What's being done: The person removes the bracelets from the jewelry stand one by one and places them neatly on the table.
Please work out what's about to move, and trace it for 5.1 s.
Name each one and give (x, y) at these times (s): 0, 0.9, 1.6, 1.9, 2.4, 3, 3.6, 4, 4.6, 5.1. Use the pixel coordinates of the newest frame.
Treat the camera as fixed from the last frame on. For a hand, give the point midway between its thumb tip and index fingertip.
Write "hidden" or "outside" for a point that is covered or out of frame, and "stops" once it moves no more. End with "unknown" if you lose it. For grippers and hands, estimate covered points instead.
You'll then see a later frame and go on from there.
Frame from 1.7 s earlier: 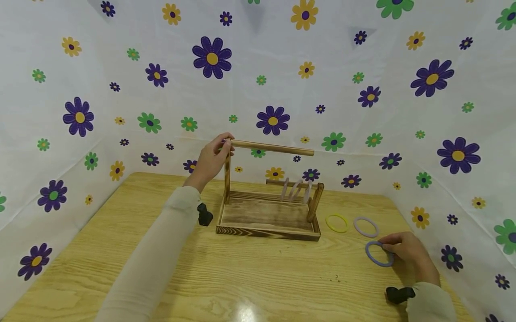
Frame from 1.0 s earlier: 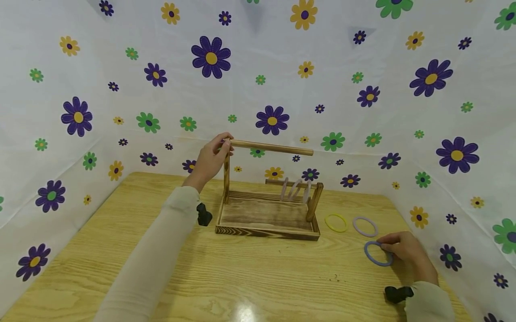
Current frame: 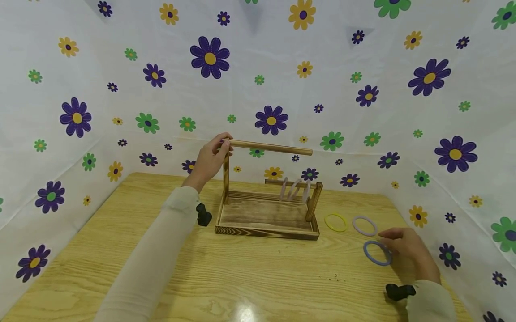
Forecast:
right hand: (379, 235) (365, 221) (344, 212) (334, 207) (318, 198) (304, 196) (290, 197) (286, 196) (281, 196) (278, 196)

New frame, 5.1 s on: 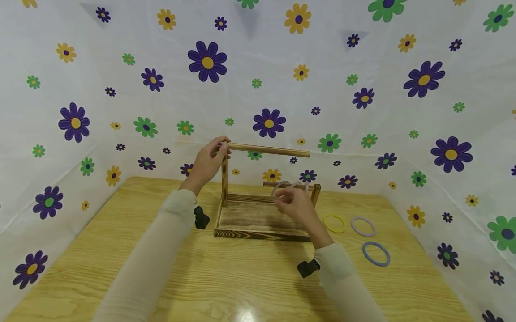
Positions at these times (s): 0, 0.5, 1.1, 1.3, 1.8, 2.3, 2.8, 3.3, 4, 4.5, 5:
pale pink translucent bracelet: (281, 192) (280, 193) (278, 193) (277, 193) (271, 192) (264, 191) (259, 202) (262, 205) (266, 210) (273, 214) (278, 216)
right hand: (276, 198) (274, 198) (276, 199) (274, 199) (269, 194) (266, 192) (265, 195) (269, 198) (274, 202) (281, 205) (287, 207)

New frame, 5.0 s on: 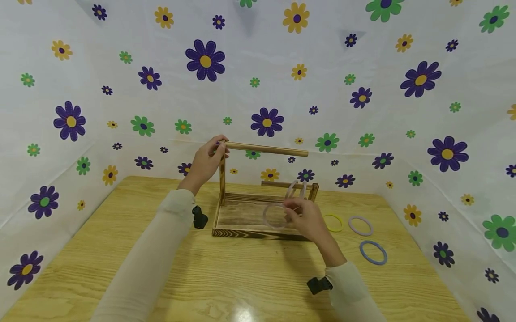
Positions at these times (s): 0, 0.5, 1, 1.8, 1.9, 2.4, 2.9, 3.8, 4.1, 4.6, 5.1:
pale pink translucent bracelet: (276, 216) (281, 218) (287, 221) (295, 224) (295, 225) (303, 227) (308, 229) (315, 234) (317, 234) (319, 236) (321, 237)
right hand: (285, 206) (289, 209) (295, 211) (302, 213) (303, 213) (308, 216) (314, 218) (320, 222) (321, 223) (324, 225) (327, 225)

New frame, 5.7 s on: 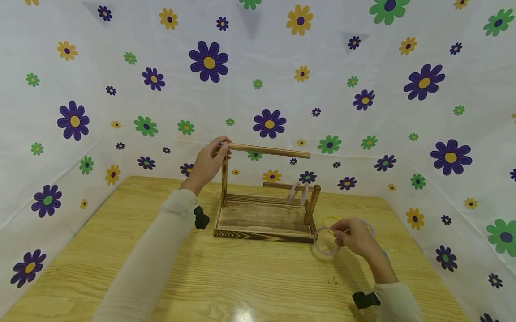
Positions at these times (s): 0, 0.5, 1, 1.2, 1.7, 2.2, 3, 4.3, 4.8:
pale pink translucent bracelet: (327, 241) (331, 244) (334, 246) (336, 247) (337, 248) stops
right hand: (332, 229) (337, 232) (340, 233) (341, 234) (343, 235) (343, 236) (343, 238) stops

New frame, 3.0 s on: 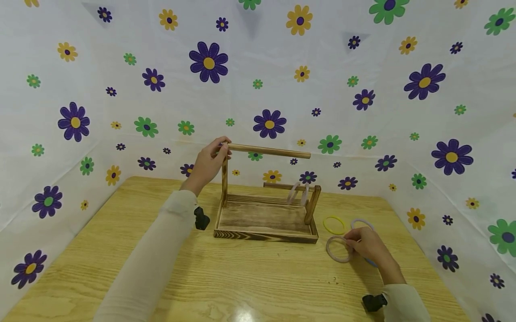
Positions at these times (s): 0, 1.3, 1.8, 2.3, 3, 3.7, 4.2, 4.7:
right hand: (344, 238) (343, 240) (343, 241) (343, 242) (343, 241) (337, 230) (332, 225) (325, 220)

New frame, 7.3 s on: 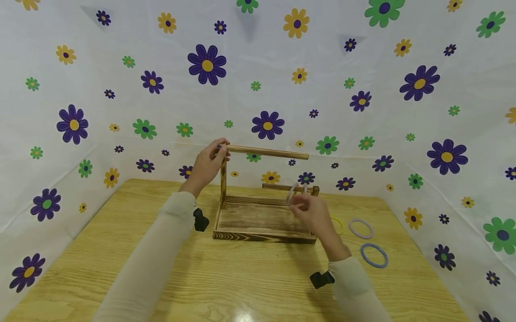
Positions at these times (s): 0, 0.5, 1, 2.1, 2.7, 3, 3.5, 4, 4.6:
pale pink translucent bracelet: (292, 194) (292, 195) (291, 195) (286, 195) (283, 194) (281, 194) (278, 194) (276, 195) (271, 195)
right hand: (291, 202) (288, 200) (286, 198) (283, 197) (280, 196) (279, 196) (277, 196) (274, 196) (270, 195)

